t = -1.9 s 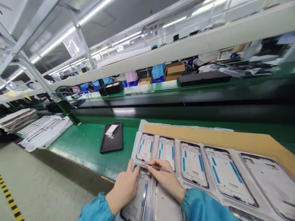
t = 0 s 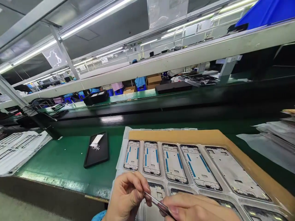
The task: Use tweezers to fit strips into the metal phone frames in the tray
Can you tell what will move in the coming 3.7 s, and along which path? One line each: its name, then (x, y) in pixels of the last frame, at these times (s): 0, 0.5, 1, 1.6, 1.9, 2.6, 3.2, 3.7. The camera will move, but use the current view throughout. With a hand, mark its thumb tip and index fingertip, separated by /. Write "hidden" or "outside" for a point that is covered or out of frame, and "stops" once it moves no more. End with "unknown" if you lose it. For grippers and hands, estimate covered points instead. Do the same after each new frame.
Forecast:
metal tweezers: hidden hidden (167, 193) (197, 168) (194, 168) (187, 164) (172, 191) (169, 190)
metal phone frame: (154, 196) (154, 196) (154, 196) (153, 204) (152, 203) (156, 215) (156, 220) (156, 220)
left hand: (140, 193)/(139, 191) (141, 191)/(140, 189) (147, 186)/(146, 175) outside outside (144, 212)/(146, 216) (145, 202)/(146, 181) (143, 199)/(149, 184)

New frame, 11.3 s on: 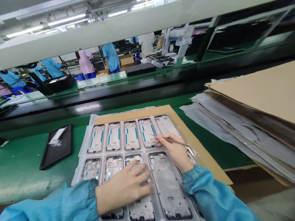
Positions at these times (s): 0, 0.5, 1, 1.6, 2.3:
metal tweezers: (173, 141) (161, 143) (153, 153) (153, 157) (150, 150)
metal phone frame: (138, 187) (140, 189) (132, 181) stops
left hand: (144, 186)/(149, 185) (127, 182)/(130, 185) (132, 171)/(130, 157) (129, 171)/(133, 158) (90, 148)/(93, 140)
right hand: (156, 137)/(157, 139) (141, 145)/(146, 147) (138, 156)/(142, 160) (139, 157)/(142, 162) (134, 152)/(138, 154)

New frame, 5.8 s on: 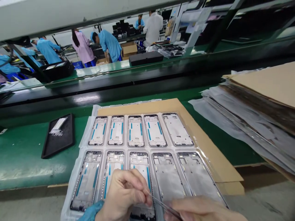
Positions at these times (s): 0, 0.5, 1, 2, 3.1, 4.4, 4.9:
metal tweezers: hidden hidden (271, 197) (218, 160) (183, 155) (188, 155) (186, 153)
metal phone frame: (169, 179) (169, 179) (169, 179) (179, 194) (154, 176) stops
left hand: (143, 200)/(138, 188) (146, 212)/(142, 198) (167, 210)/(173, 187) (159, 187)/(165, 186) (158, 171)/(157, 155) (155, 164)/(152, 150) (61, 136)/(60, 137)

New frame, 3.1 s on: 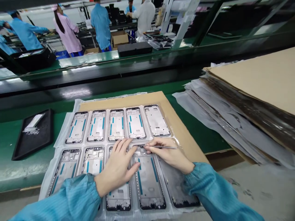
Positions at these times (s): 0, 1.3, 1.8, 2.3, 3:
left hand: (138, 163)/(138, 148) (135, 156)/(134, 144) (37, 134)/(37, 136) (35, 136)/(35, 137) (29, 139)/(28, 136)

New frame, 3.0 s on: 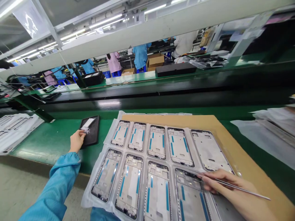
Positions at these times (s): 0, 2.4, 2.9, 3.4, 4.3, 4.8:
metal tweezers: (230, 185) hidden hidden hidden outside outside
metal phone frame: (230, 207) (230, 207) (230, 207) (230, 207) (243, 220) outside
left hand: (84, 134)/(84, 132) (182, 220)/(174, 210) outside outside outside unknown

